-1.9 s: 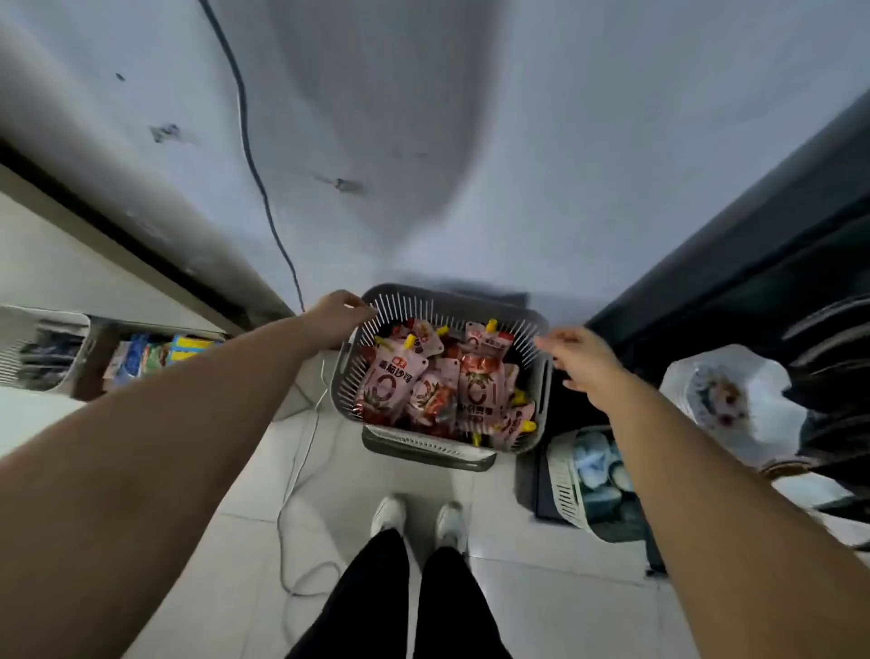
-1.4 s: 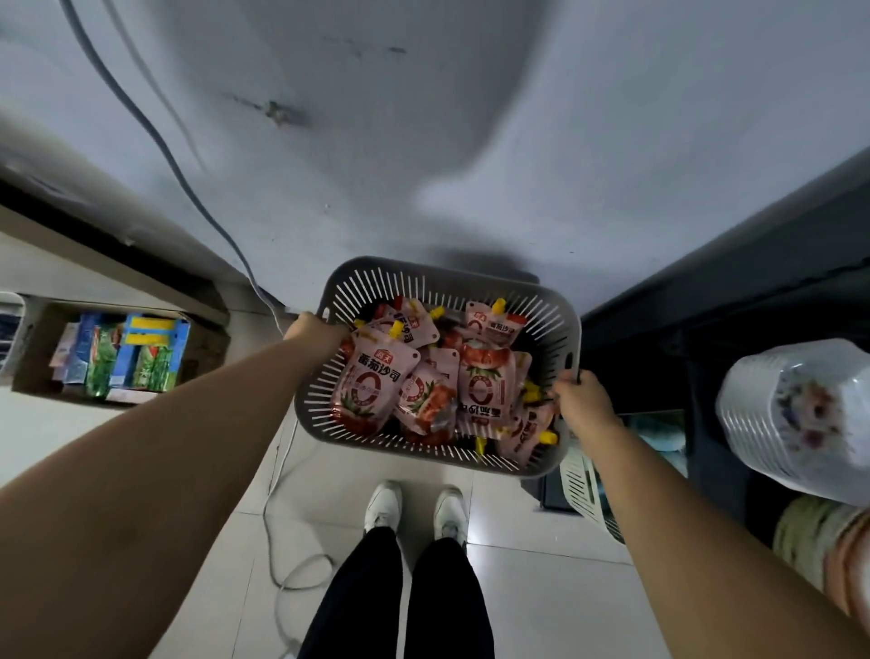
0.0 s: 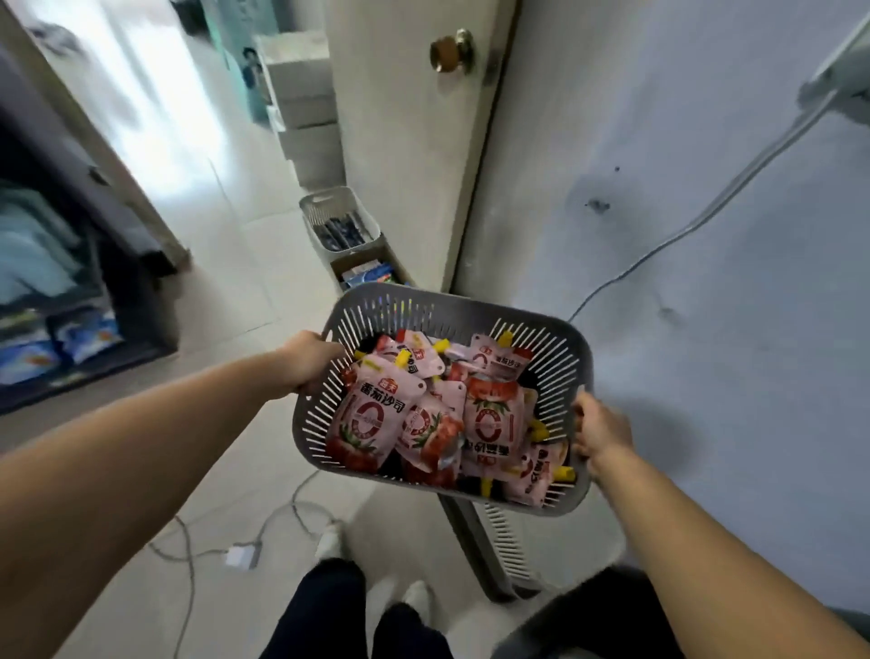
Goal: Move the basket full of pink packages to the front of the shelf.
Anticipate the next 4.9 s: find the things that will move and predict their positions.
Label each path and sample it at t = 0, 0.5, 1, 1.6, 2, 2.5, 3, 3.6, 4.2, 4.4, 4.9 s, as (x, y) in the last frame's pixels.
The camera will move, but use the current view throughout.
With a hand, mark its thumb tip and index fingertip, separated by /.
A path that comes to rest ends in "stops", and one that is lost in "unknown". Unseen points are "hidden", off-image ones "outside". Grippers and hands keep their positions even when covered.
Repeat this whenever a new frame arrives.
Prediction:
gray plastic basket: (443, 398) (138, 394) outside outside outside outside outside outside outside outside outside
pink ketchup pouch: (372, 414) (372, 414) (372, 414) (372, 414) (372, 414) (372, 414) (372, 414) (372, 414) (372, 414) (372, 414) outside
pink ketchup pouch: (431, 438) (431, 438) (431, 438) (431, 438) (431, 438) (431, 438) (431, 438) (431, 438) (431, 438) (431, 438) outside
left hand: (339, 355)/(335, 369) outside outside outside outside outside unknown
right hand: (576, 392)/(570, 412) (252, 323)/(245, 341) outside outside outside outside outside outside outside outside outside

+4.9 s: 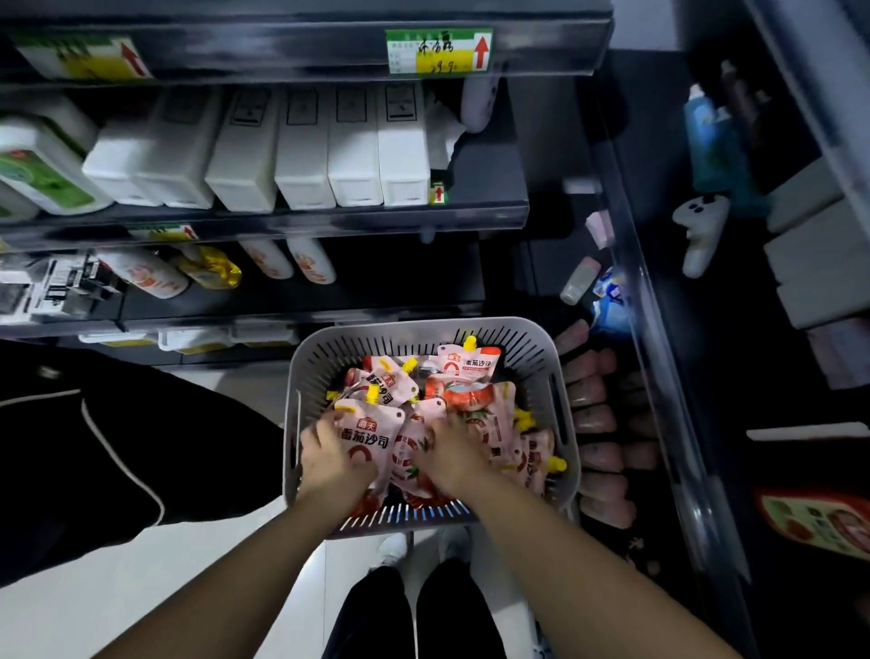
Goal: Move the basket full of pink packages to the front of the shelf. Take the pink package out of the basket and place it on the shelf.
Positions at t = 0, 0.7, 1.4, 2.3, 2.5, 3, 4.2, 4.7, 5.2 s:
pink ketchup pouch: (364, 448) (376, 456) (381, 412) (427, 336) (500, 309) hidden hidden hidden hidden
pink ketchup pouch: (419, 455) (442, 455) (439, 420) (511, 387) (618, 401) hidden hidden hidden hidden
left hand: (368, 463)/(339, 418) (385, 465)/(361, 448) (379, 401)/(379, 408) (432, 361)/(435, 326) (501, 339)/(512, 297) unknown
right hand: (408, 448)/(425, 430) (450, 474)/(464, 438) (437, 461)/(442, 437) (485, 411)/(496, 381) (584, 436)/(603, 396) unknown

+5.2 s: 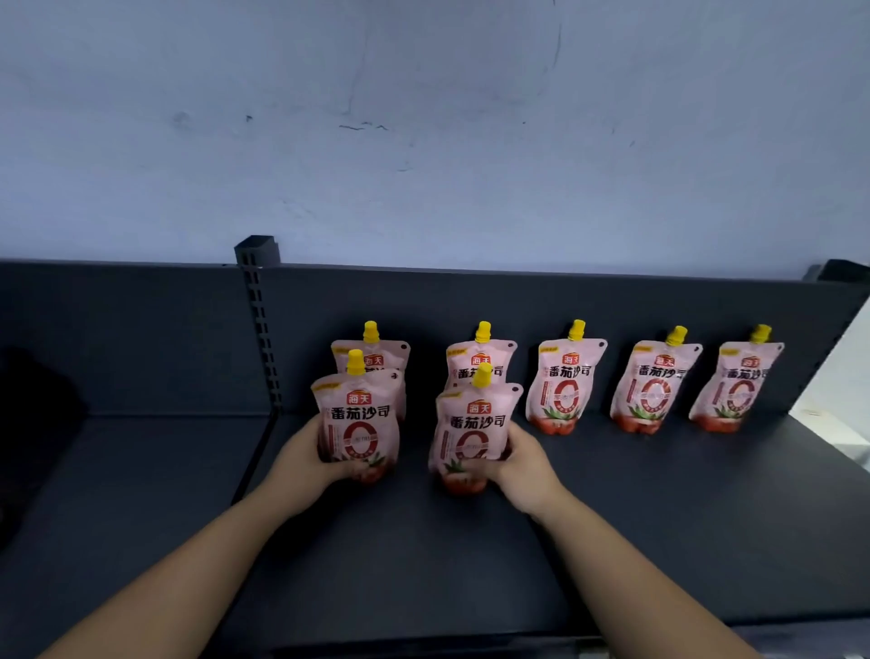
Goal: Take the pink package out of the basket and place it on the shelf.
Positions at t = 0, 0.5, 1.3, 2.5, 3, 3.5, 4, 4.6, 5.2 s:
left hand: (365, 474)/(354, 422) (368, 462)/(356, 414) (357, 460)/(333, 410) unknown
right hand: (464, 471)/(470, 434) (473, 451)/(487, 419) (503, 437)/(515, 385) unknown

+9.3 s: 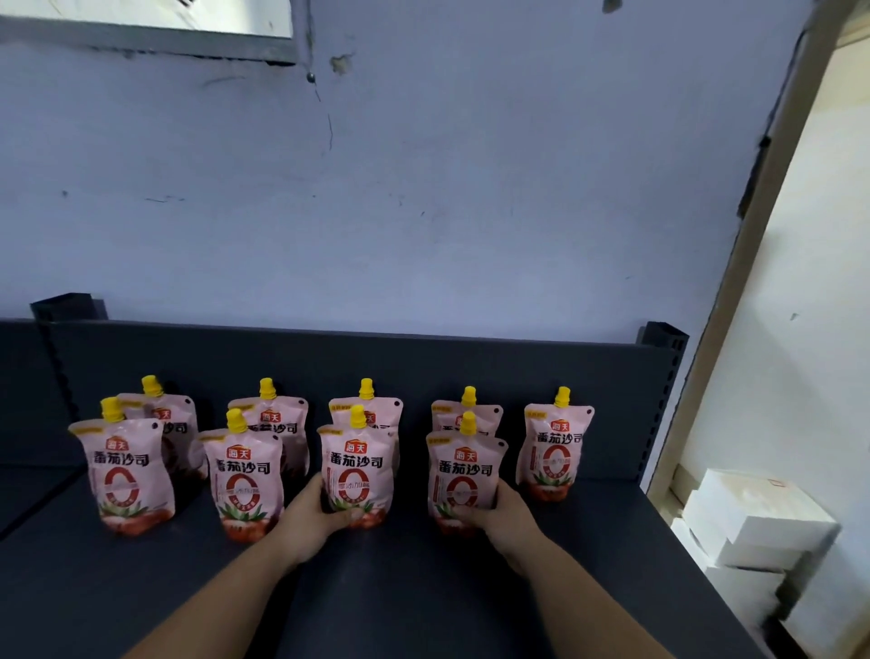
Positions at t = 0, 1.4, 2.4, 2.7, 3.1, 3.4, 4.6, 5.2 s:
pink ketchup pouch: (245, 484) (251, 467) stops
left hand: (360, 521)/(347, 476) (281, 515)/(203, 478) outside unknown
right hand: (453, 515)/(463, 483) (475, 532)/(487, 491) outside outside unknown

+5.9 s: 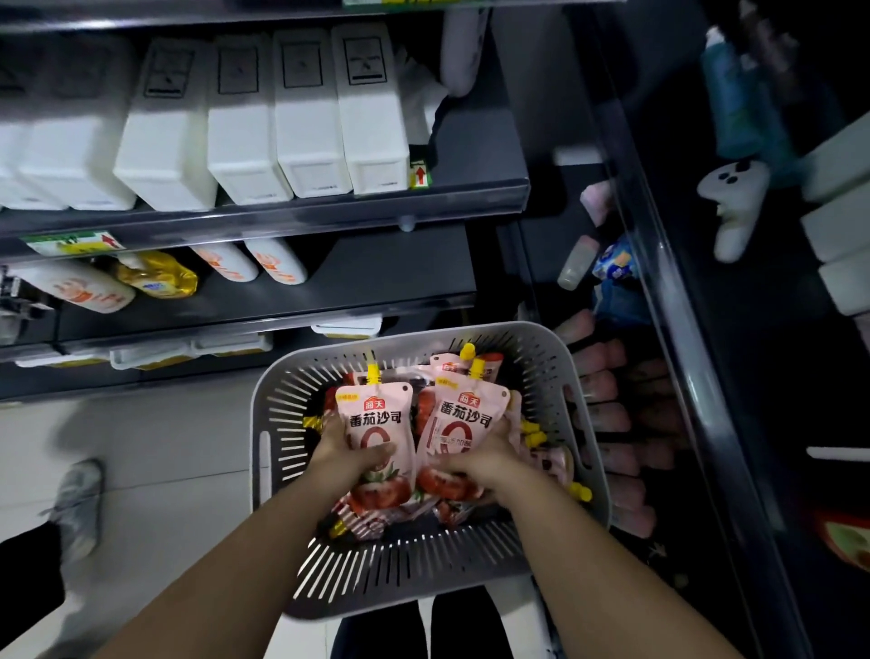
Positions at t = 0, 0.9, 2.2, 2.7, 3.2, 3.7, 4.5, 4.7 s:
pink ketchup pouch: (377, 443) (447, 408) hidden hidden hidden hidden hidden hidden
pink ketchup pouch: (459, 435) (556, 466) hidden hidden hidden hidden hidden hidden
left hand: (397, 450)/(370, 422) (455, 446)/(458, 409) unknown
right hand: (427, 461)/(481, 421) (524, 504)/(539, 460) unknown

